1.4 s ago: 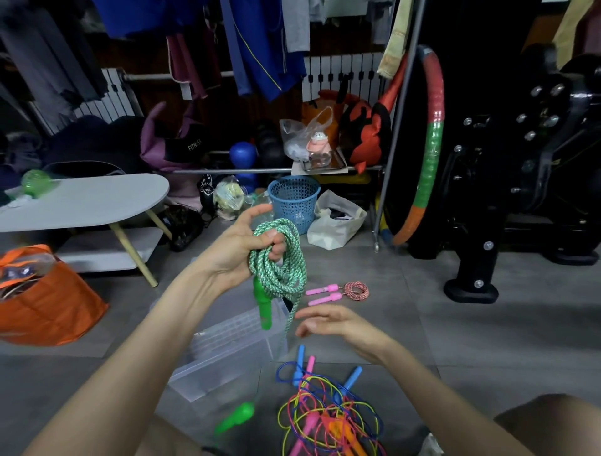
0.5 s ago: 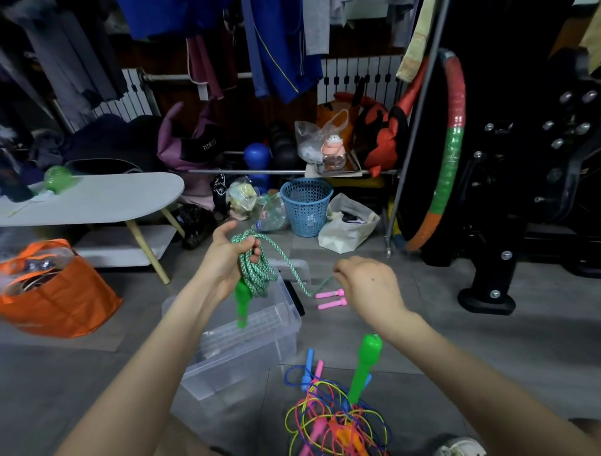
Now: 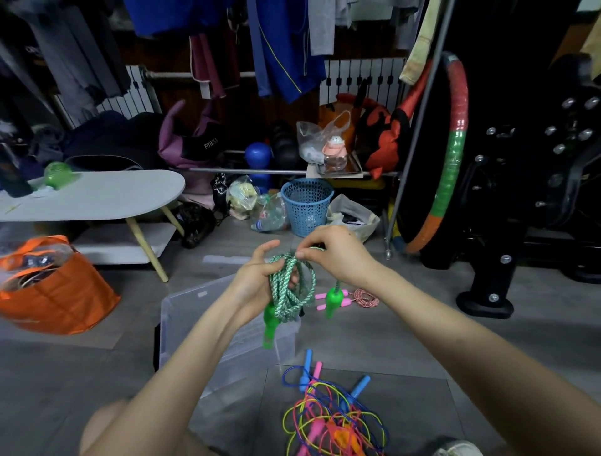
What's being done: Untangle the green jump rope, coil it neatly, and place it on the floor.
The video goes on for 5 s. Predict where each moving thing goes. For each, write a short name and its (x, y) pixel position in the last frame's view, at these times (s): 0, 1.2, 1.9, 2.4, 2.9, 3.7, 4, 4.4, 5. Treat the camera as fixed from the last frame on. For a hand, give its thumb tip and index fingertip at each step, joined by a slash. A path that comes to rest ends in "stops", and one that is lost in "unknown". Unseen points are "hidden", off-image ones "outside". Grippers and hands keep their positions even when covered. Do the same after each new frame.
green braided jump rope with green handles: (287, 287) (313, 301) (293, 289) (306, 299) (322, 278) (319, 250) (311, 266) (292, 257) (282, 265)
left hand: (286, 261)/(284, 241) (314, 262)/(306, 251) (293, 244)/(287, 251) (306, 258)/(295, 266) (310, 229)/(301, 244) (304, 207)/(295, 226) (301, 220)/(291, 237) (274, 220)/(271, 237) (259, 217)/(251, 238)
right hand: (294, 250)/(294, 253) (321, 284)/(313, 266) (367, 313)/(367, 310) (373, 220)/(366, 219) (341, 228)/(330, 241) (311, 268)/(348, 229) (321, 279)/(341, 254) (341, 284)/(344, 281) (404, 298)/(413, 284)

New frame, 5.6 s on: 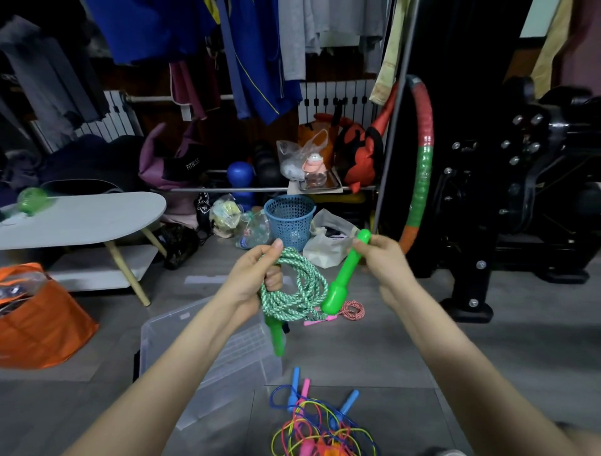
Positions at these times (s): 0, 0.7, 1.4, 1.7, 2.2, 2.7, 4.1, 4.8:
green braided jump rope with green handles: (294, 290) (305, 293) (285, 272) (289, 265) (305, 274) (319, 263) (307, 266) (308, 281)
left hand: (282, 243)/(270, 260) (300, 251)/(302, 262) (272, 240)/(272, 245) (278, 231)/(281, 236) (299, 240)/(296, 226) (288, 242)/(307, 268) (269, 251)/(246, 246) (310, 270)/(280, 245)
right hand: (350, 241)/(348, 241) (305, 279)/(326, 218) (365, 260)/(375, 257) (355, 293)/(364, 331) (303, 259)/(300, 238) (325, 238)/(315, 229) (308, 255)/(304, 240) (304, 267)/(294, 256)

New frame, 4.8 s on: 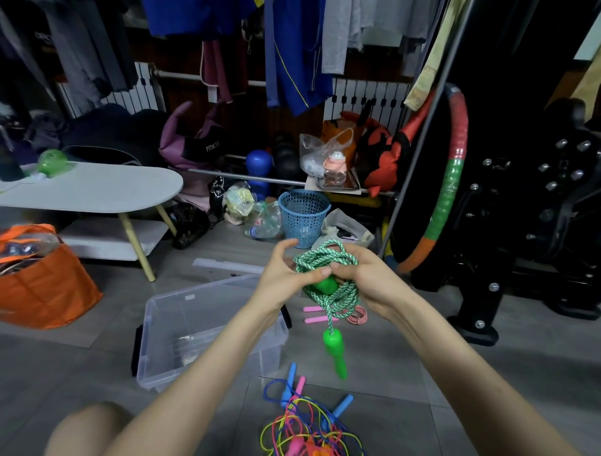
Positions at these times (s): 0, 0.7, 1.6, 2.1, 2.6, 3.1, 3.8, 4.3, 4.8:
green braided jump rope with green handles: (330, 282) (337, 269) (345, 292) (354, 302) (346, 279) (369, 259) (384, 282) (361, 297) (359, 318)
left hand: (334, 271)/(305, 241) (298, 244)/(335, 257) (345, 251)/(342, 243) (367, 295)/(361, 289) (345, 257)/(354, 253) (360, 310)/(365, 282) (343, 307)/(342, 286) (333, 313)/(337, 302) (338, 336)/(341, 328)
right hand: (328, 267)/(318, 255) (345, 249)/(339, 236) (333, 281)/(331, 251) (349, 292)/(345, 263) (354, 249)/(353, 240) (389, 229)/(377, 224) (406, 275)/(402, 271) (373, 318)/(376, 316) (371, 339)/(375, 339)

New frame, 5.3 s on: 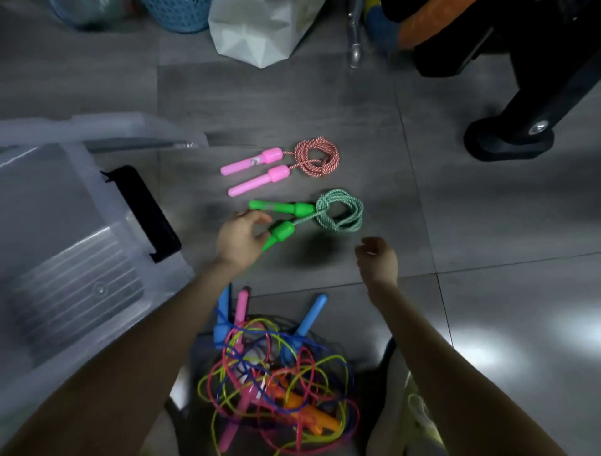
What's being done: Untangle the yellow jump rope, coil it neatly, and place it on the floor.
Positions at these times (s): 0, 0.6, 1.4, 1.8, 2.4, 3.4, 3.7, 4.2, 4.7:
green braided jump rope with green handles: (324, 212) (323, 279) stops
yellow jump rope with orange handles: (286, 395) (280, 407) (282, 415) outside outside hidden hidden hidden hidden
blue jump rope: (268, 346) (268, 346) (251, 387) outside hidden hidden hidden hidden hidden
pink jump rope with plain pink cord: (254, 390) (254, 390) (254, 441) outside hidden hidden hidden hidden hidden
left hand: (265, 235)/(267, 223) (237, 428)/(235, 427) (237, 451)/(232, 450) outside unknown
right hand: (356, 250)/(357, 242) (291, 439)/(293, 411) outside/(280, 441) outside unknown

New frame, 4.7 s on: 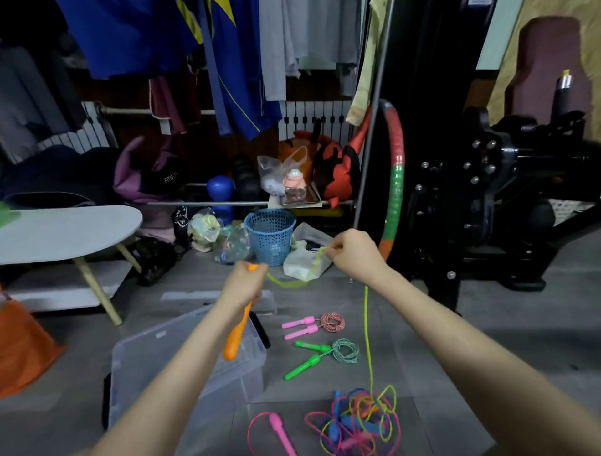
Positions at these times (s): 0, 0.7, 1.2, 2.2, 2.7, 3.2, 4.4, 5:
yellow jump rope with orange handles: (315, 277) (329, 327) (315, 277) (304, 343) (300, 291) (318, 332) (336, 338) (326, 329)
blue jump rope: (352, 421) (357, 436) (357, 436) (357, 436) (308, 404) (309, 404) (335, 430) (325, 434)
pink jump rope with plain pink cord: (315, 433) (325, 441) (325, 441) (325, 441) (288, 417) (295, 423) (307, 445) (314, 450)
left hand: (265, 264)/(261, 273) (315, 283)/(318, 291) (250, 302)/(249, 300) (305, 289)/(306, 302) (286, 219)/(292, 234) (321, 334)/(310, 343) (346, 339)/(337, 325) (293, 314)/(286, 320)
right hand: (329, 250)/(334, 258) (331, 314)/(335, 306) (356, 294)/(354, 293) (347, 296)/(353, 314) (302, 340)/(308, 347) (317, 289)/(311, 297) (330, 267)/(322, 277) (362, 280)/(350, 290)

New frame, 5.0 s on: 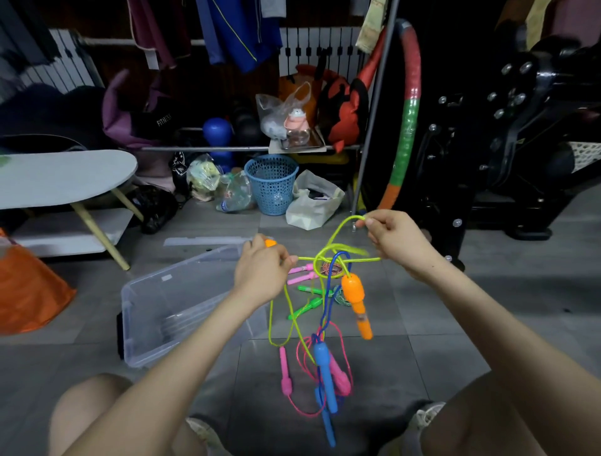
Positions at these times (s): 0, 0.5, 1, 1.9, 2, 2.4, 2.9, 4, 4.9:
yellow jump rope with orange handles: (329, 268) (337, 277) (335, 276) (335, 264) (334, 261) (306, 262) (307, 295) (301, 263) (266, 279)
blue jump rope: (326, 362) (336, 385) (338, 389) stops
left hand: (294, 253)/(288, 260) (345, 272)/(339, 264) (330, 286)/(321, 281) (334, 247)/(338, 239) (326, 235)/(328, 243) (292, 221)/(292, 230) (274, 216)/(268, 218) (264, 215)/(282, 223) (231, 217)/(241, 216)
right hand: (369, 219)/(355, 229) (336, 183)/(321, 191) (363, 172)/(352, 176) (339, 156)/(333, 169) (344, 156)/(339, 172) (343, 262)/(335, 249) (312, 272)/(329, 272) (315, 209)/(312, 205) (309, 292)/(311, 283)

